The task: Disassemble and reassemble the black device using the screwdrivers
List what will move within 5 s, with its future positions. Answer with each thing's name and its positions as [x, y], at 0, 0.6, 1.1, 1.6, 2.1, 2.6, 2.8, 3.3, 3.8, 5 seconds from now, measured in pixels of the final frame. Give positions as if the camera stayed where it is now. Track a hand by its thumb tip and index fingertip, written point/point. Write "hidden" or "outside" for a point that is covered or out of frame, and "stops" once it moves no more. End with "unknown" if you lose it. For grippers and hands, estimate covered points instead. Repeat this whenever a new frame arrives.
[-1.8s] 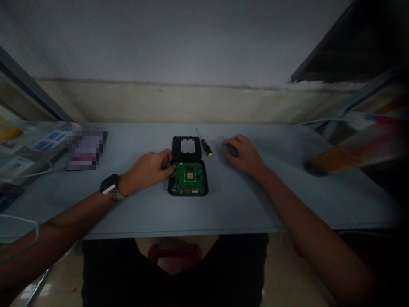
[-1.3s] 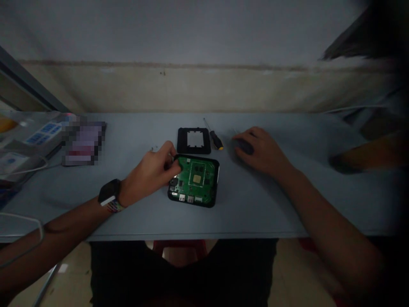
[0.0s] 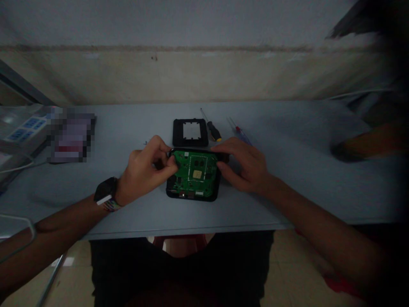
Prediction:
left hand: [172, 159]/[167, 156] [172, 159]/[168, 155] [173, 159]/[168, 155] [173, 159]/[168, 155] [172, 159]/[169, 155] [174, 159]/[169, 155] [174, 159]/[169, 155] [173, 157]/[169, 154] [173, 157]/[170, 154] [182, 163]/[181, 156]

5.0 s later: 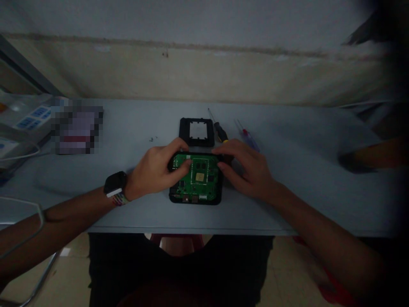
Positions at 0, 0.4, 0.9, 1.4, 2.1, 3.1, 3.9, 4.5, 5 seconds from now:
black device base with green circuit board: [196, 178] [195, 178] [196, 180] [194, 181] [193, 193] [195, 196] stops
left hand: [188, 161]/[187, 155] [187, 162]/[187, 158] [183, 157]/[187, 157] [182, 150]/[183, 154] [179, 147]/[179, 150] [185, 139]/[193, 118] [189, 148]/[195, 108] [187, 147]/[198, 113] [186, 145]/[196, 114]
right hand: [219, 165]/[212, 156] [219, 165]/[212, 157] [217, 164]/[210, 156] [214, 162]/[208, 156] [214, 155]/[210, 153] [219, 131]/[214, 128] [222, 128]/[215, 124] [218, 130]/[211, 118] [218, 130]/[213, 117]

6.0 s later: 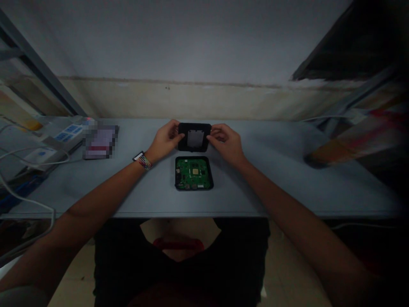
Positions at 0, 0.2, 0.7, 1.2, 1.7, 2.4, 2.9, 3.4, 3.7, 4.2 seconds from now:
black device cover with label: [194, 137] [194, 138] [195, 140] [197, 141] [203, 150] [201, 156] [192, 172] stops
left hand: [184, 136]/[181, 130] [185, 134]/[181, 131] [186, 136]/[183, 134] [185, 141]/[190, 139] [192, 150]/[198, 150] [176, 140]/[187, 137] stops
right hand: [207, 138]/[209, 130] [207, 137]/[209, 135] [206, 140]/[211, 138] [210, 142]/[202, 136] [206, 162]/[196, 144] [197, 172]/[191, 149] [191, 191]/[181, 164] stops

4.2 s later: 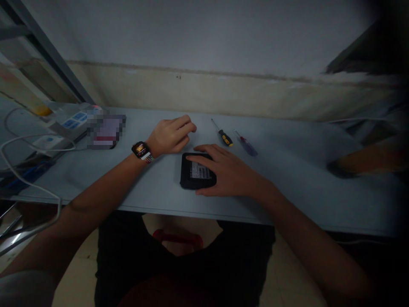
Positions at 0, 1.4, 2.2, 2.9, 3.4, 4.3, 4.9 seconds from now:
black device base with green circuit board: [197, 181] [202, 179] [196, 172] [197, 172] [193, 169] [195, 156] [197, 157]
black device cover with label: [199, 171] [201, 171] [194, 168] [195, 168] [191, 165] [194, 150] [196, 150]
left hand: [185, 134]/[193, 132] [195, 157]/[187, 148] [194, 182]/[184, 159] [192, 174]/[189, 162] [177, 154]/[180, 159] [191, 166]/[173, 140] [191, 167]/[193, 142]
right hand: [196, 191]/[188, 159] [212, 149]/[204, 149] [206, 157]/[203, 152] [204, 161]/[204, 158] [201, 174]/[195, 166] [198, 153]/[193, 155] [201, 155]/[200, 149]

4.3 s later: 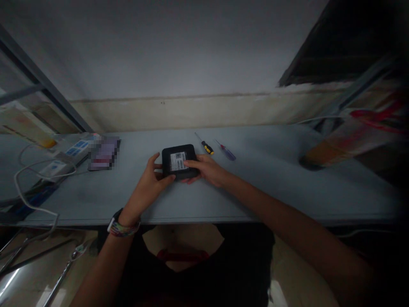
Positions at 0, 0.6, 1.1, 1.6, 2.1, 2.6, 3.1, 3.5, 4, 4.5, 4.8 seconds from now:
black device base with green circuit board: [180, 166] [183, 167] [182, 167] [183, 166] [186, 169] [187, 176] [186, 173] stops
black device cover with label: [180, 161] [182, 161] [182, 161] [183, 161] [185, 165] [187, 171] [187, 169] [187, 169] [187, 169] [188, 168] [184, 166]
black and yellow screwdriver: [204, 144] [204, 144] [204, 144] [205, 144] [205, 146] [202, 144] [185, 151] [179, 148] [181, 145] [193, 140] [195, 144]
left hand: [177, 175]/[162, 155] [179, 177]/[179, 155] [177, 175]/[178, 157] [185, 175]/[183, 155] [188, 179]/[186, 159] [188, 185]/[186, 166] [192, 213]/[186, 183] [191, 212]/[186, 184] [189, 200]/[186, 177] [192, 185]/[181, 155] [187, 184]/[182, 155]
right hand: [181, 164]/[179, 165] [185, 165]/[187, 160] [191, 166]/[188, 158] [205, 147]/[203, 144] [207, 150]/[203, 146] [206, 147]/[203, 143] [191, 152]/[190, 149] [184, 149]/[183, 146] [185, 146]/[185, 143] [197, 138]/[197, 136] [199, 140]/[199, 139]

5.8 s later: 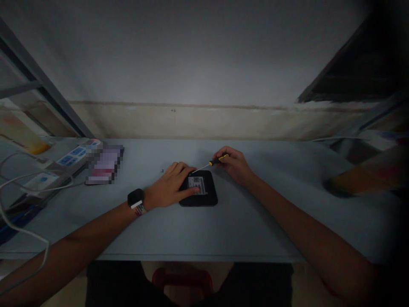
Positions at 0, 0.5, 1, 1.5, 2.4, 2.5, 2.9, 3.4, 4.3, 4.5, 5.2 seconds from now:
black and yellow screwdriver: [213, 161] [213, 161] [214, 161] [213, 161] [213, 161] [213, 162] [213, 162] [213, 162] [217, 156] [213, 158] [203, 157]
left hand: [199, 189]/[199, 171] [198, 188]/[198, 171] [197, 187]/[198, 171] [195, 187]/[193, 174] [194, 187]/[189, 175] [194, 187]/[189, 174] [194, 187]/[189, 175] [194, 187]/[191, 175] [188, 182]/[188, 173] stops
right hand: [218, 159]/[219, 157] [218, 159]/[219, 157] [218, 160]/[219, 157] [217, 160]/[217, 158] [218, 159]/[219, 156] [218, 159]/[218, 156] [218, 159]/[218, 157] [217, 159]/[217, 157] [221, 148]/[225, 146] [216, 151]/[221, 147] [200, 154]/[203, 146]

